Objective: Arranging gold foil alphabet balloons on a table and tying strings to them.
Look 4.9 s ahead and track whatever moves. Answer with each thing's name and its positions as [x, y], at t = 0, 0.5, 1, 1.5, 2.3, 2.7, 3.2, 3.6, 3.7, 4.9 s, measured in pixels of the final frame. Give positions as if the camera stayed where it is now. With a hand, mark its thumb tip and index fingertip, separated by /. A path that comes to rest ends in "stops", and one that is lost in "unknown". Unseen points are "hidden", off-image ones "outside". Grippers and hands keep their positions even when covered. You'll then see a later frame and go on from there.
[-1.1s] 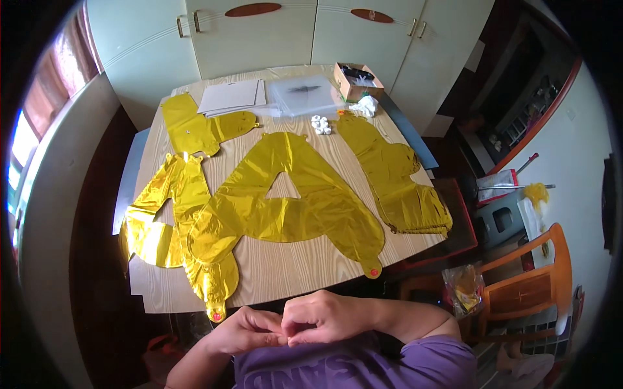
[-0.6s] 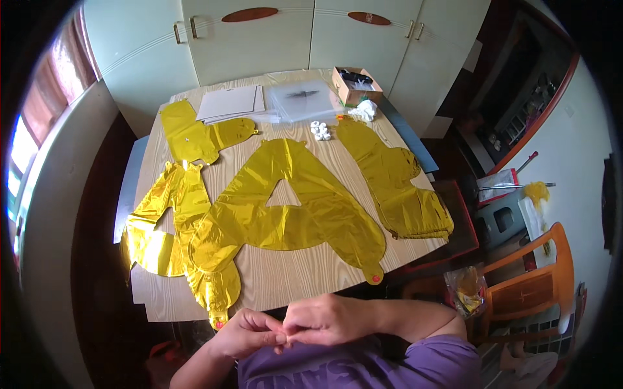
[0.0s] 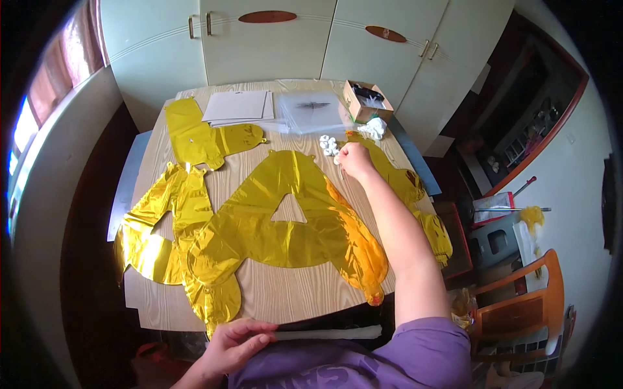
left hand: [265, 337]/[272, 326] [263, 351]/[270, 341] [268, 353]/[275, 344] unknown
right hand: [338, 155]/[342, 157] [343, 145]/[348, 148] [336, 156]/[335, 156] [339, 158]/[345, 157] [332, 156]/[336, 154] [342, 153]/[347, 150] [314, 344]/[315, 340] [279, 339]/[283, 335] [272, 338]/[277, 335] [255, 364]/[233, 354]

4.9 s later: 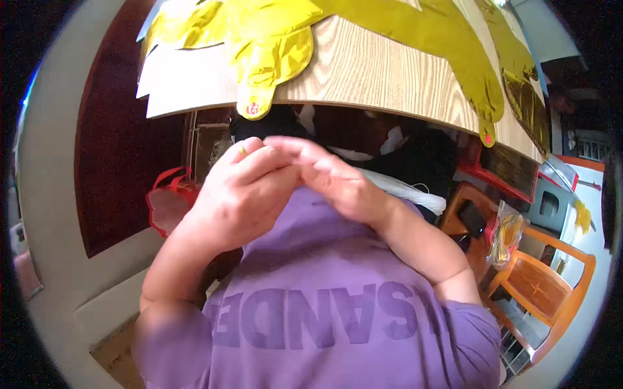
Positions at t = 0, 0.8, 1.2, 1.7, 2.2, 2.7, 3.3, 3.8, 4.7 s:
length of white string: hidden [335, 175] [331, 167] [312, 176] [299, 147] [356, 191] [295, 184] [345, 187] hidden
left hand: [287, 185]/[295, 176] [315, 176]/[336, 173] [306, 175]/[333, 170] [304, 197]/[325, 198] [290, 118]/[301, 111] [335, 196]/[354, 200] [289, 201]/[308, 202] [320, 192]/[340, 188] [292, 262]/[309, 246]
right hand: [303, 163]/[270, 146] [340, 220]/[352, 212] [337, 244]/[346, 232] [340, 136]/[346, 139] [325, 225]/[331, 218] [356, 164]/[362, 174] [342, 198]/[346, 192] [376, 195]/[377, 198] unknown

